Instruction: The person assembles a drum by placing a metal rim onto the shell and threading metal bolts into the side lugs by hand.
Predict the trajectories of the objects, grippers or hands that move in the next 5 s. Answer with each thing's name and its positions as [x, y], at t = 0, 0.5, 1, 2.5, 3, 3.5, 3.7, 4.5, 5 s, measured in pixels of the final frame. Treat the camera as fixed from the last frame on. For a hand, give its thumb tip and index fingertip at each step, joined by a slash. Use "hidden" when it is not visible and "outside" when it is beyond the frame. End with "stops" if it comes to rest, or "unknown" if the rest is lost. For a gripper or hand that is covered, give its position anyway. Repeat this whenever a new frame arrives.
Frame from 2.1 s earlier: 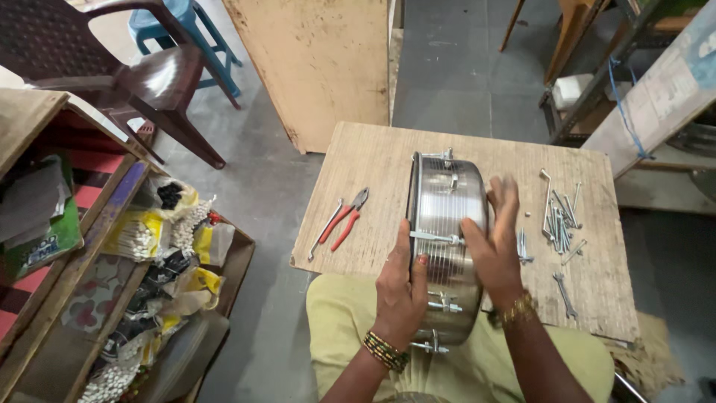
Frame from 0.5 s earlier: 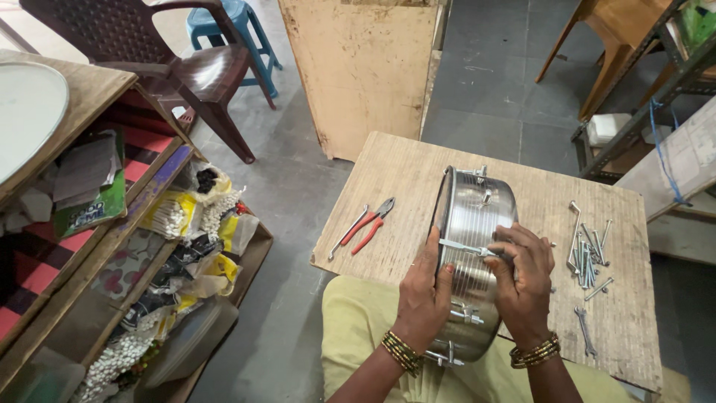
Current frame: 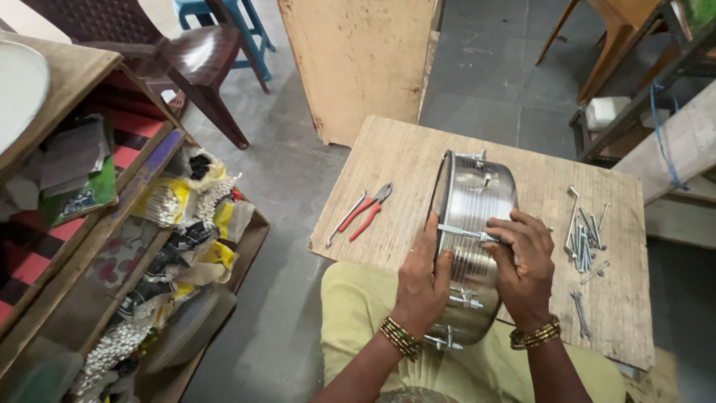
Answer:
steel drum shell with rim: [474, 246] [475, 243] [477, 243] [473, 245] [471, 238] [455, 225] [467, 229] [469, 248] [456, 257]
left hand: [447, 252]/[430, 213] [444, 250]/[431, 214] [446, 252]/[433, 214] [444, 255]/[430, 216] [450, 259]/[435, 218] [444, 262]/[430, 221] [458, 260]/[451, 223] [446, 219]/[430, 189] [417, 229]/[407, 198]
right hand: [487, 243]/[488, 232] [466, 311]/[479, 293] [472, 305]/[474, 302] [489, 250]/[491, 241] [480, 236]/[485, 220] [463, 221]/[466, 210] [461, 221]/[464, 212] [479, 261]/[478, 259] [451, 287]/[448, 288]

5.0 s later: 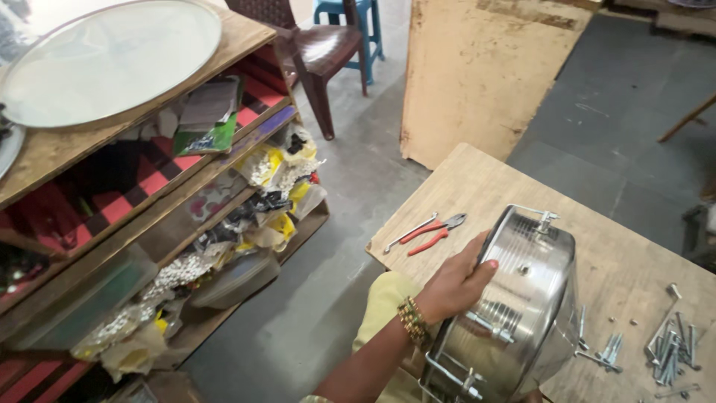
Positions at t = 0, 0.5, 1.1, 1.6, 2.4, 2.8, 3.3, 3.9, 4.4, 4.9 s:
steel drum shell with rim: [517, 308] [521, 295] [539, 279] [528, 272] [529, 276] [532, 281] [532, 286] [517, 285] [522, 283] [526, 283]
metal hook bolt: hidden hidden hidden hidden hidden [596, 357] [626, 291] [523, 267] [505, 266] [513, 269]
left hand: [493, 264]/[492, 230] [487, 288]/[486, 246] [497, 272]/[494, 233] [486, 271]/[480, 234] [488, 274]/[487, 237] [497, 283]/[489, 239] [499, 298]/[493, 254] [498, 295]/[493, 253] [501, 301]/[483, 250] [497, 295]/[485, 248]
right hand: [497, 337]/[492, 337] [515, 327]/[509, 327] [547, 360]/[542, 355] [605, 370]/[610, 367] [574, 340]/[578, 335] [587, 356]/[590, 350] [621, 292]/[631, 278] [521, 267]/[505, 237] [519, 279]/[518, 270] [533, 282]/[527, 270]

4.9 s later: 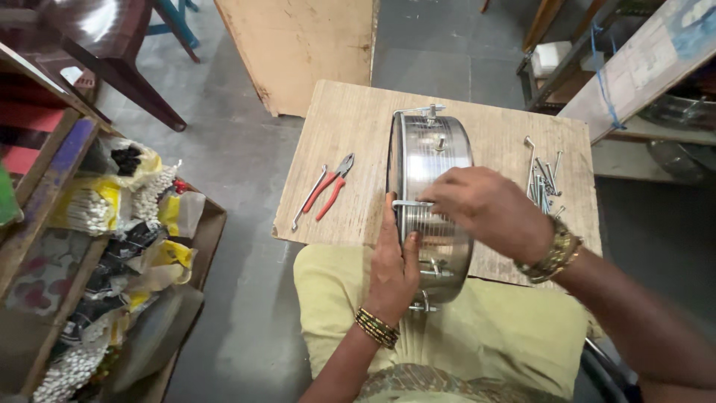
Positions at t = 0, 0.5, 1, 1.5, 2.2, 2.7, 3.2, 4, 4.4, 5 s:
metal hook bolt: [416, 204] [423, 208] [419, 209] [404, 221] [421, 213] [419, 208] stops
small metal nut: [497, 184] [497, 184] [497, 184] [495, 195] [494, 208] [501, 204] [454, 208] stops
left hand: [413, 234]/[384, 194] [412, 235]/[390, 195] [401, 236]/[377, 196] [392, 244]/[364, 207] [402, 240]/[380, 199] stops
right hand: [437, 208]/[428, 199] [455, 200]/[455, 189] [509, 203]/[514, 195] [489, 198]/[488, 198] [493, 214]/[493, 217] [504, 215]/[505, 202] [456, 214]/[456, 199] [454, 209]/[450, 199] stops

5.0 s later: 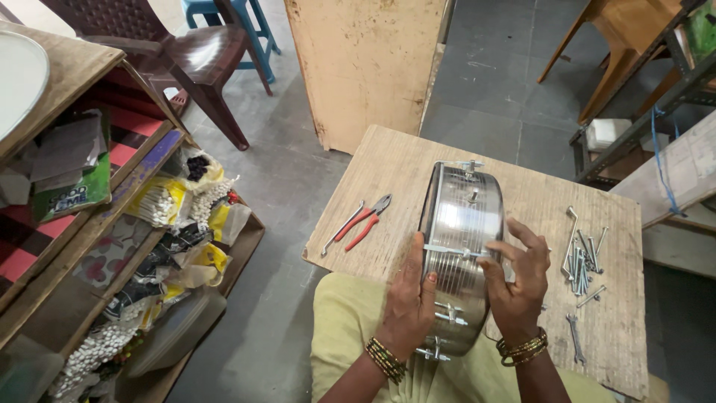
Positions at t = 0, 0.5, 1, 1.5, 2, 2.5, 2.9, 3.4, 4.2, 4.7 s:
right hand: [480, 258]/[486, 249] [477, 259]/[486, 250] [478, 258]/[486, 249] [477, 263]/[489, 253] [480, 253]/[487, 247] [480, 258]/[492, 250] [482, 258]/[504, 239] [493, 255]/[540, 217] [491, 251]/[538, 214] [485, 254]/[533, 214]

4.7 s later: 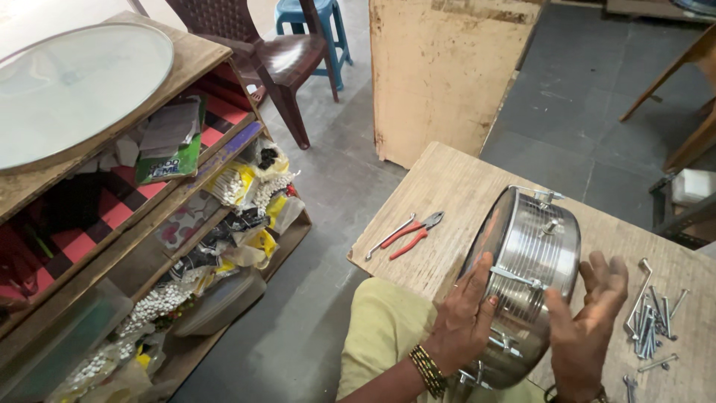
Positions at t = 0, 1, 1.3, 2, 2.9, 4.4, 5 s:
metal hook bolt: [518, 278] [517, 275] [519, 275] [519, 275] [519, 273] [488, 293] [496, 301]
left hand: [491, 299]/[484, 253] [494, 297]/[487, 250] [494, 296]/[487, 250] [495, 296]/[488, 251] [498, 286]/[485, 242] [481, 238]/[476, 211] [489, 245]/[484, 214]
right hand: [553, 287]/[614, 254] [548, 285]/[554, 278] [547, 287]/[552, 280] [544, 287]/[548, 281] [541, 289]/[549, 278] [562, 342]/[563, 339] [552, 325]/[553, 323]

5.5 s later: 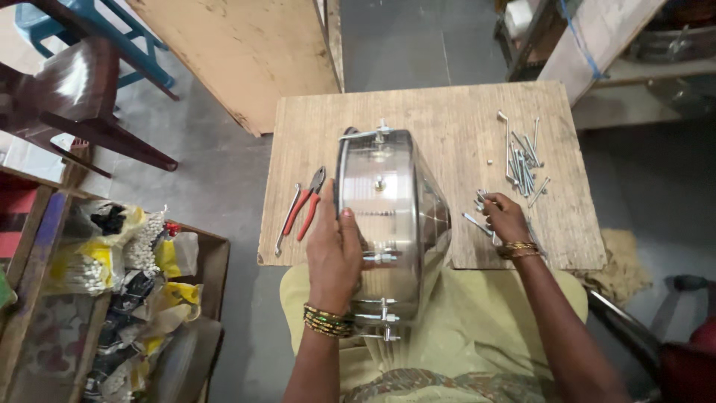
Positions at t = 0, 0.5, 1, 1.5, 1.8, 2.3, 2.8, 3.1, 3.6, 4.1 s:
steel drum shell with rim: [386, 229] [394, 243] [389, 242] [384, 247] [389, 243] [393, 237] [390, 243] [394, 243] [401, 243] [408, 247]
metal hook bolt: [378, 257] [393, 270] [392, 276] [396, 281] [393, 273] [397, 273] [394, 281] [393, 286] [404, 291] [411, 299]
metal hook bolt: [482, 198] [424, 204] [389, 200] [381, 209] [405, 188] [391, 199] [374, 205] [379, 209] [389, 213] [397, 218]
left hand: [345, 210]/[330, 178] [362, 222]/[341, 186] [365, 227]/[339, 190] [367, 231]/[337, 195] [362, 227]/[338, 192] [365, 227]/[344, 192] [365, 234]/[335, 195] [364, 238]/[341, 196] [373, 243]/[352, 200] [381, 249]/[362, 208]
right hand: [486, 201]/[482, 199] [444, 201]/[438, 193] [405, 192]/[403, 187] [381, 197]/[384, 187] [413, 183]/[408, 164] [413, 207]/[418, 194] [398, 215]/[402, 206] [394, 220]/[403, 198] [413, 220]/[418, 208] [425, 225]/[431, 216]

